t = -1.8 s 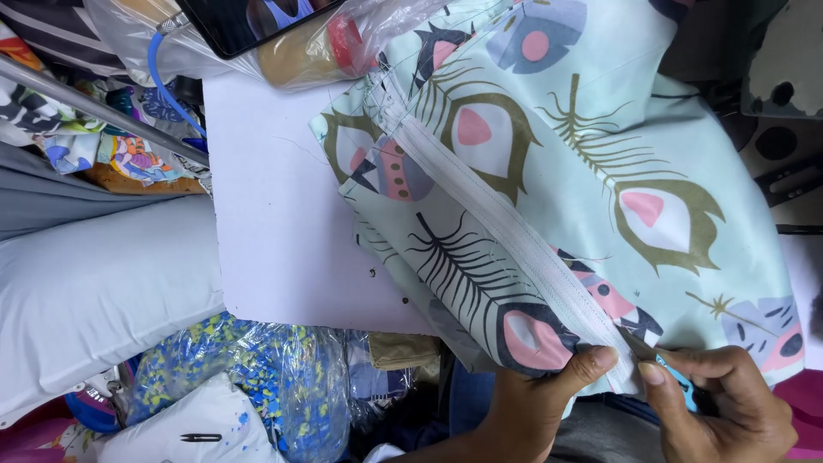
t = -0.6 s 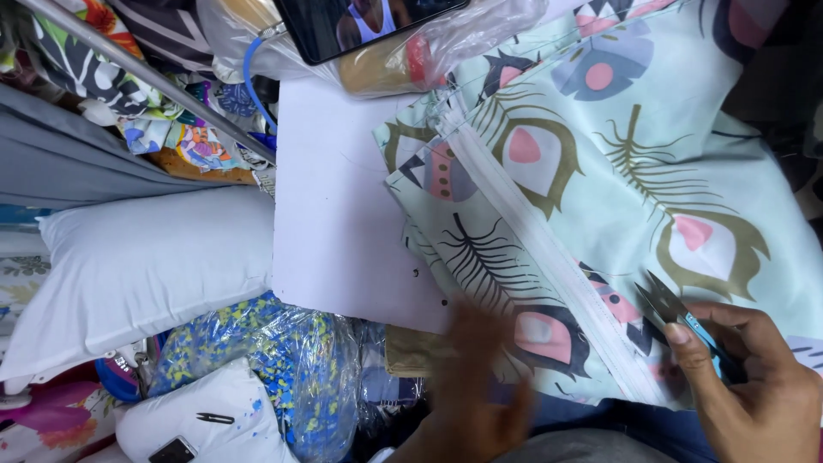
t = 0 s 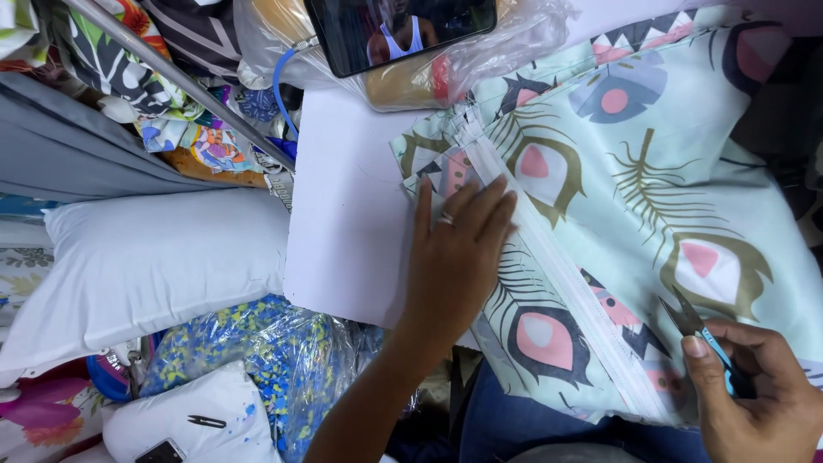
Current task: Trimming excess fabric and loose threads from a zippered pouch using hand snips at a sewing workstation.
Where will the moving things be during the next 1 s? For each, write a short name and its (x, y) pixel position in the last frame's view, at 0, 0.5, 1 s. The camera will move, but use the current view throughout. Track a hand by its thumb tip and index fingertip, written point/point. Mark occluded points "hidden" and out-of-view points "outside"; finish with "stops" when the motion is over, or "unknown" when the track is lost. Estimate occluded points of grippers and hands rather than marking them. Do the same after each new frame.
blue-handled thread snips: (705, 342) (710, 338) outside
left hand: (513, 224)/(514, 195) (541, 199)/(556, 224) (470, 192)/(433, 158)
right hand: (691, 338)/(710, 329) (697, 333)/(718, 322) outside/(819, 303)

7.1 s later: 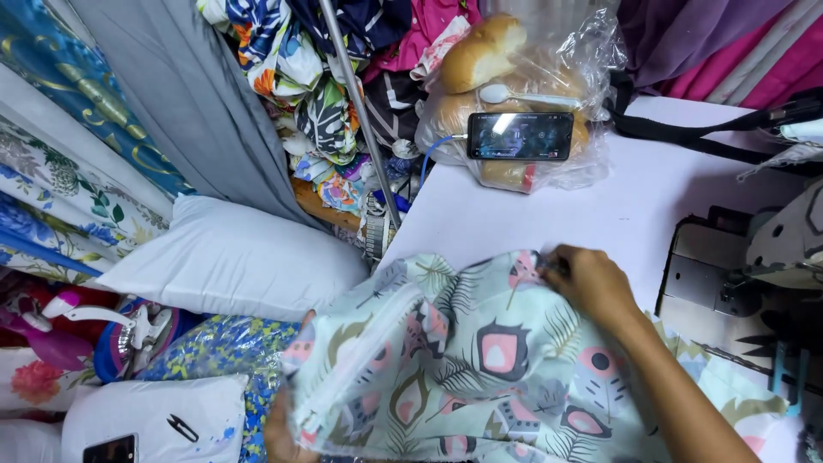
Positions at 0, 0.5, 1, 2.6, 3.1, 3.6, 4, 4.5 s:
mint feather-print zippered pouch: (489, 360) (600, 357) (593, 387) (506, 215) (569, 313) (361, 332) (397, 271) (589, 373)
left hand: (286, 386)/(316, 347) (423, 313)/(429, 277) (433, 315)/(448, 296) (583, 210)/(492, 43) (515, 286)/(491, 245) (372, 348)/(390, 275) (356, 226)/(270, 153) (571, 311)/(556, 254)

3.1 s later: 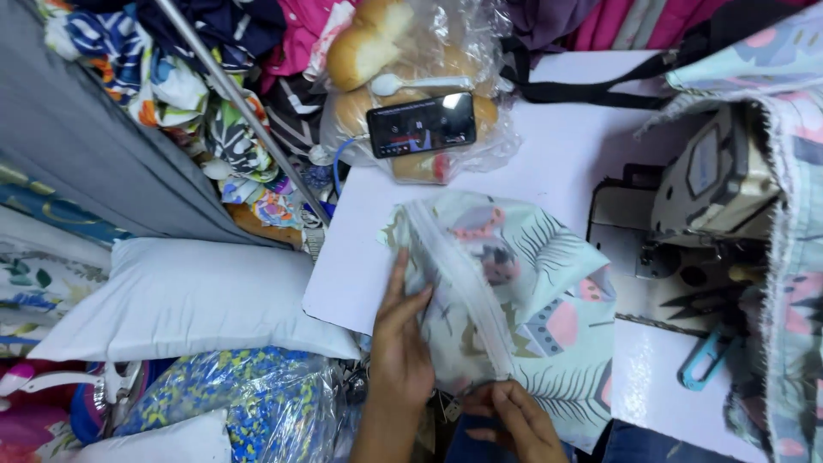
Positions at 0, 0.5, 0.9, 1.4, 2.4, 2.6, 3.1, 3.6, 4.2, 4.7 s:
mint feather-print zippered pouch: (502, 302) (262, 383) (269, 320) (526, 363) (484, 328) (494, 326) (505, 335) (501, 333) (495, 336) (493, 341)
blue-handled thread snips: (707, 356) (707, 356) (707, 356) (707, 356) (715, 323) (737, 363) (718, 458) (730, 457) (721, 457) (723, 456)
left hand: (427, 295)/(408, 249) (209, 437)/(218, 350) (190, 291)/(103, 216) (495, 305)/(475, 246) (592, 460)/(562, 430) (607, 447)/(588, 415) (653, 453)/(627, 414) outside/(619, 428) outside/(613, 441) outside/(601, 448)
right hand: (502, 392)/(479, 399) (334, 455)/outside (526, 331)/(532, 321) (693, 444)/(721, 405) (723, 365)/(749, 326) (765, 391)/(766, 360) outside outside outside outside

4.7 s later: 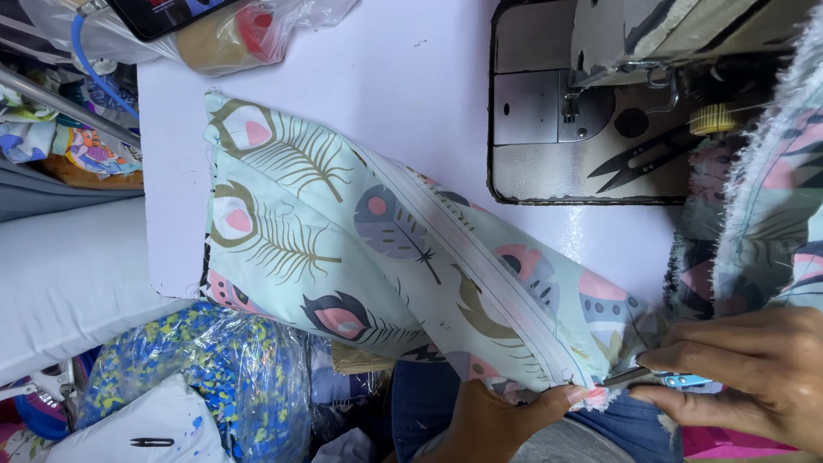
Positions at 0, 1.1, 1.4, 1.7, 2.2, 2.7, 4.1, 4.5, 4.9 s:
mint feather-print zippered pouch: (405, 257) (404, 260) (407, 260) (411, 259) (411, 259) (412, 260) (423, 268) stops
blue-handled thread snips: (661, 379) (659, 384) (669, 387) (665, 395) (667, 405) (658, 408) (666, 417) (662, 415) (663, 411)
left hand: (564, 397)/(535, 335) (541, 407)/(571, 384) (548, 384)/(543, 342) (563, 368)/(536, 320) (579, 375)/(538, 313) (589, 376)/(547, 308) (611, 385)/(574, 332) (609, 388)/(585, 358) (582, 381)/(552, 319)
right hand: (640, 409)/(645, 359) (640, 419)/(643, 363) (644, 409)/(652, 368) (637, 404)/(644, 388) (636, 414)/(642, 397) (625, 407)/(650, 390) (636, 407)/(662, 401) (628, 404)/(655, 400) (632, 404)/(650, 396)

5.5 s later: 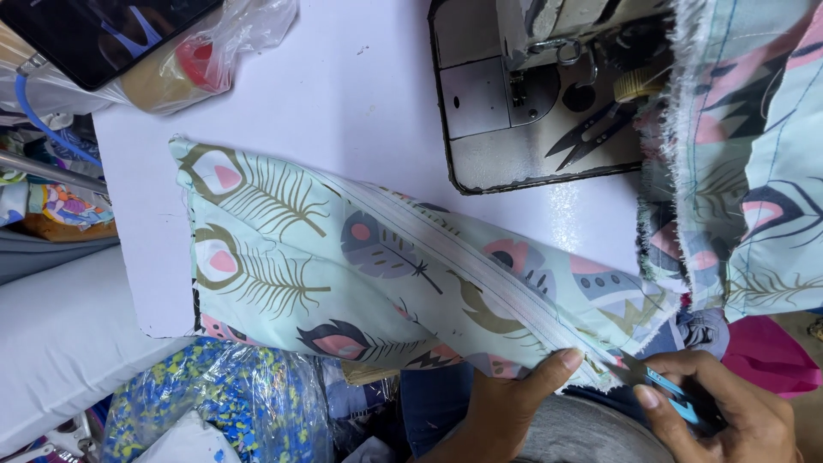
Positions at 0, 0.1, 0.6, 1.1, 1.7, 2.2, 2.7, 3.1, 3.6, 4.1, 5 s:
mint feather-print zippered pouch: (405, 273) (406, 272) (410, 276) (410, 277) (408, 278) (407, 280) (411, 283) (412, 283) (411, 282) (415, 289) (418, 290)
left hand: (577, 351)/(526, 287) (577, 352)/(526, 286) (579, 362)/(534, 297) (579, 359)/(527, 292) (580, 361)/(538, 297) (584, 364)/(551, 310) (589, 367)/(564, 322) (591, 367)/(567, 328) (539, 360)/(538, 315) (580, 360)/(555, 312) (584, 361)/(560, 318)
right hand: (641, 381)/(647, 373) (638, 382)/(648, 374) (624, 389)/(643, 366) (626, 388)/(640, 367) (630, 384)/(644, 368) (629, 381)/(646, 373) (627, 381)/(645, 371) (617, 378)/(640, 367) (635, 373)/(657, 361) (616, 385)/(642, 358) (614, 378)/(638, 359)

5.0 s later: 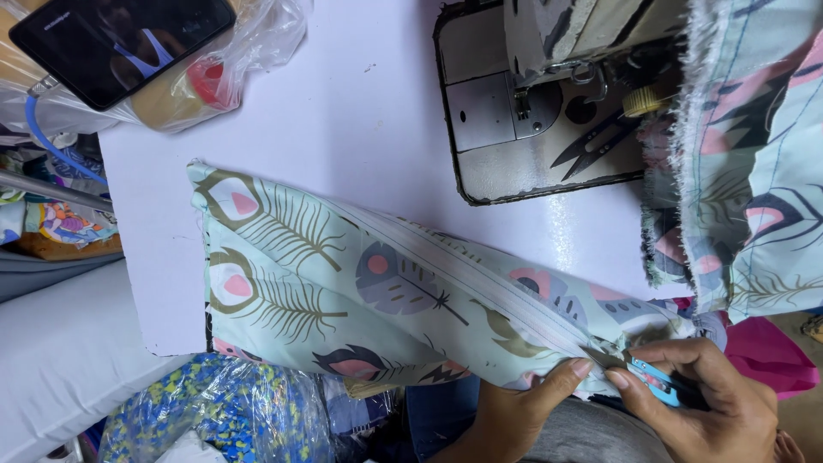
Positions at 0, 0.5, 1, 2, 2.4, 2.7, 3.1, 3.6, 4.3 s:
blue-handled thread snips: (643, 376) (639, 376) (661, 376) (627, 359) (628, 360) (625, 361) (621, 357) (625, 360) (633, 368)
left hand: (584, 361)/(559, 320) (585, 364)/(565, 329) (560, 383)/(556, 339) (539, 333)/(515, 294) (539, 334)/(524, 304) (540, 331)/(528, 305) (541, 330)/(531, 306) (542, 330)/(534, 320) (541, 329)/(533, 305)
right hand: (613, 377)/(636, 357) (612, 376)/(635, 358) (630, 360)/(643, 361) (594, 356)/(616, 340) (596, 356)/(616, 345) (595, 362)/(620, 348) (586, 362)/(614, 343) (590, 362)/(618, 344) (600, 359)/(628, 356)

